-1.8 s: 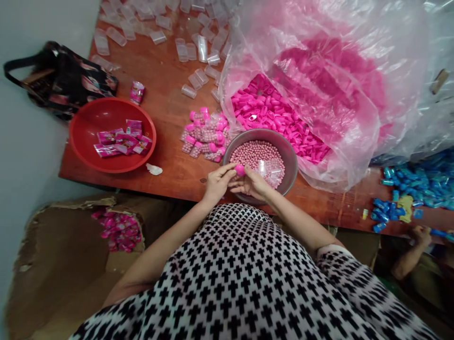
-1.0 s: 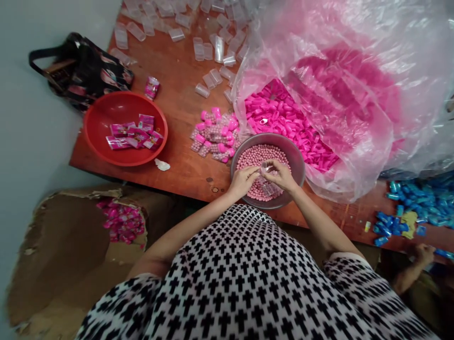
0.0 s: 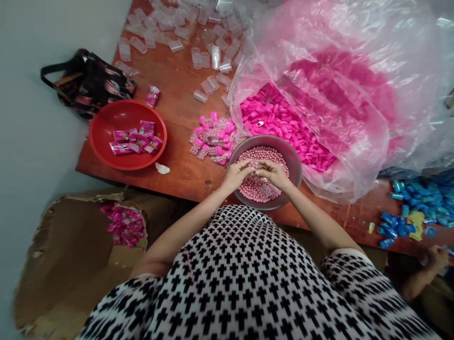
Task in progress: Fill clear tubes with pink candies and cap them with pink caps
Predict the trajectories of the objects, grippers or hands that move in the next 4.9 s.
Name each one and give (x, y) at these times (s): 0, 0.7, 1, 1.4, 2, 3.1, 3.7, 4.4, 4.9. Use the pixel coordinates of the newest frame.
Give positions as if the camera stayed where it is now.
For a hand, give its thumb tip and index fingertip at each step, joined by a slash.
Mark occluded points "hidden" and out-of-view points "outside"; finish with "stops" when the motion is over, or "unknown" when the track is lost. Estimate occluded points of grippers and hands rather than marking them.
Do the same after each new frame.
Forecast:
clear plastic tube: (255, 169) (243, 162) (235, 156) (237, 149) (255, 166) (246, 168) (248, 177) hidden hidden
pink flip cap: hidden hidden (259, 116) (265, 103) (261, 163) (257, 162) (256, 174) hidden hidden
left hand: (253, 169)/(254, 160) (243, 165)/(244, 160) (237, 159)/(239, 157) (239, 152)/(242, 148) (256, 165)/(259, 162) (249, 165)/(250, 159) (249, 176)/(253, 172) (225, 158)/(225, 150) (255, 173)/(253, 169)
right hand: (256, 173)/(252, 162) (259, 142)/(257, 139) (258, 120)/(256, 123) (263, 108)/(262, 106) (263, 167)/(261, 164) (271, 171)/(267, 161) (254, 171)/(251, 174) (252, 170)/(253, 162) (260, 169)/(263, 168)

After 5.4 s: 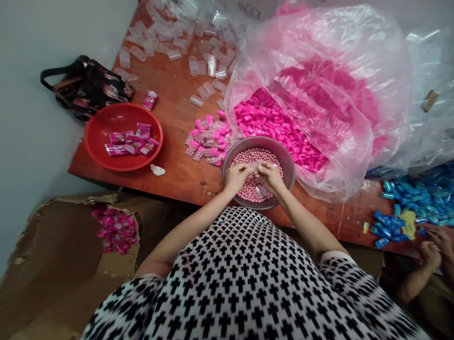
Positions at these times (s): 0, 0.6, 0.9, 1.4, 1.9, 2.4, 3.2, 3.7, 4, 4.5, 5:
clear plastic tube: (255, 170) (243, 168) (241, 170) (250, 168) (244, 166) (230, 161) (243, 146) (255, 153) (256, 155) (253, 161) (249, 160)
pink flip cap: hidden hidden hidden hidden hidden (259, 127) (251, 154) (262, 158) (264, 156) (260, 159) (257, 157)
left hand: (251, 168)/(250, 171) (232, 163)/(232, 162) (234, 170)/(235, 161) (249, 170)/(250, 163) (240, 167)/(241, 162) (232, 162)/(233, 158) (245, 143)/(243, 144) (255, 153)/(253, 152) (257, 156)/(257, 153) (255, 162)/(259, 157) (249, 159)/(252, 154)
right hand: (257, 168)/(257, 163) (245, 170)/(244, 171) (242, 176)/(238, 166) (253, 172)/(249, 161) (251, 168)/(254, 170) (256, 126)/(258, 126) (251, 144)/(249, 138) (265, 156)/(263, 147) (264, 159)/(263, 149) (261, 164)/(254, 154) (263, 169)/(260, 152)

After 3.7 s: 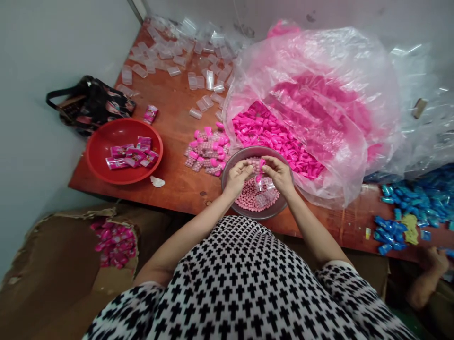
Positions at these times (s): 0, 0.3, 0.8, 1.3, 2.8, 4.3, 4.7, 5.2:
clear plastic tube: hidden hidden hidden hidden (258, 182) (245, 171) (240, 177) (252, 178)
left hand: (253, 166)/(251, 163) (255, 169)/(255, 165) (253, 174)/(257, 168) (248, 171)/(250, 165) (242, 182)/(243, 174) (229, 186)/(232, 183) (236, 182)/(237, 173) (252, 179)/(253, 175)
right hand: (262, 167)/(261, 158) (262, 171)/(261, 160) (259, 176)/(252, 167) (261, 181)/(258, 164) (255, 183)/(257, 178) (246, 173)/(246, 173) (242, 184)/(238, 173) (254, 181)/(252, 171)

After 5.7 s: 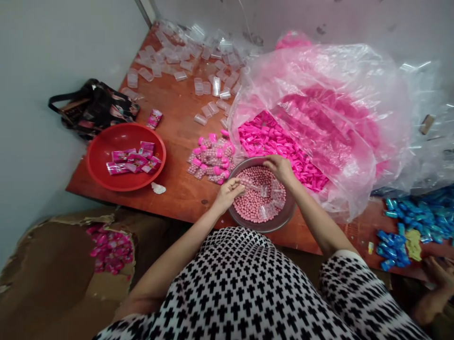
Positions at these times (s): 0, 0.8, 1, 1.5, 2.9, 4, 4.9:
clear plastic tube: (243, 182) (244, 166) (248, 166) (259, 180) (259, 194) (241, 186) hidden
pink flip cap: hidden (267, 146) (264, 166) (269, 175) (265, 193) (247, 183) hidden
left hand: (245, 186)/(243, 183) (246, 165)/(245, 164) (251, 166)/(249, 166) (259, 183)/(258, 178) (261, 194)/(264, 190) (243, 185)/(246, 182) (230, 176)/(231, 170)
right hand: (265, 163)/(263, 160) (270, 147)/(273, 143) (266, 170)/(268, 162) (266, 180)/(266, 170) (267, 198)/(263, 195) (246, 179)/(240, 185) (252, 167)/(252, 165)

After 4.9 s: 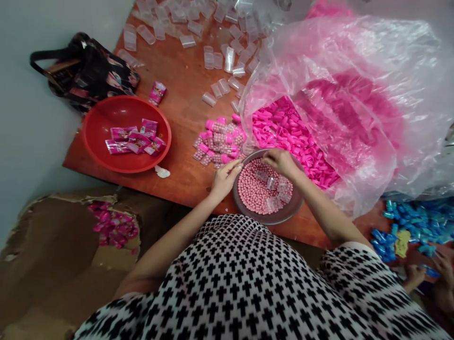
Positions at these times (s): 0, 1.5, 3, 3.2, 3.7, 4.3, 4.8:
clear plastic tube: (265, 163) (250, 179) (259, 169) (253, 167) (246, 161) (256, 170) (265, 183)
pink flip cap: hidden hidden hidden hidden (262, 124) (264, 168) (273, 182)
left hand: (241, 168)/(242, 160) (241, 175)/(240, 169) (255, 177)/(257, 171) (253, 172)/(256, 166) (246, 160)/(250, 157) (262, 175)/(263, 168) (273, 186)/(274, 182)
right hand: (263, 159)/(263, 157) (254, 185)/(248, 183) (269, 166)/(264, 161) (271, 134)/(266, 131) (263, 127)/(260, 128) (269, 176)/(263, 167) (276, 192)/(272, 185)

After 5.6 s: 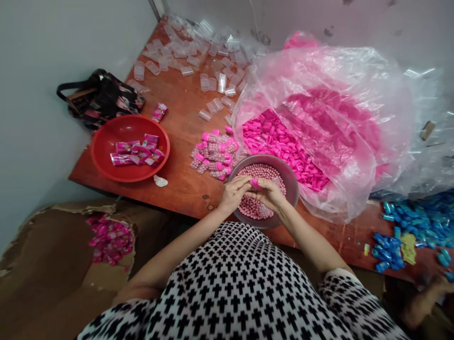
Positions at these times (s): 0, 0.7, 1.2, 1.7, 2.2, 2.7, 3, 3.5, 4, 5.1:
clear plastic tube: (248, 185) (217, 150) (200, 137) stops
pink flip cap: (255, 182) (223, 147) (193, 139) stops
clear plastic tube: hidden (265, 189) (261, 189) (244, 192) (257, 186) (259, 185) (246, 177) (237, 165) (248, 173) (252, 189)
pink flip cap: hidden hidden hidden hidden hidden hidden hidden (249, 129) (255, 171) (258, 186)
left hand: (251, 184)/(255, 181) (226, 159)/(225, 150) (252, 193)/(255, 188) (238, 188)/(240, 178) (255, 187)/(256, 179) (254, 185)/(257, 181) (247, 179)/(249, 174) (239, 168)/(241, 164) (250, 175)/(253, 170) (256, 190)/(259, 190)
right hand: (257, 183)/(253, 184) (262, 190)/(265, 186) (262, 190)/(259, 183) (244, 199)/(241, 188) (258, 192)/(256, 178) (260, 193)/(262, 191) (260, 155)/(259, 153) (250, 132)/(248, 132) (256, 174)/(253, 170) (257, 192)/(256, 187)

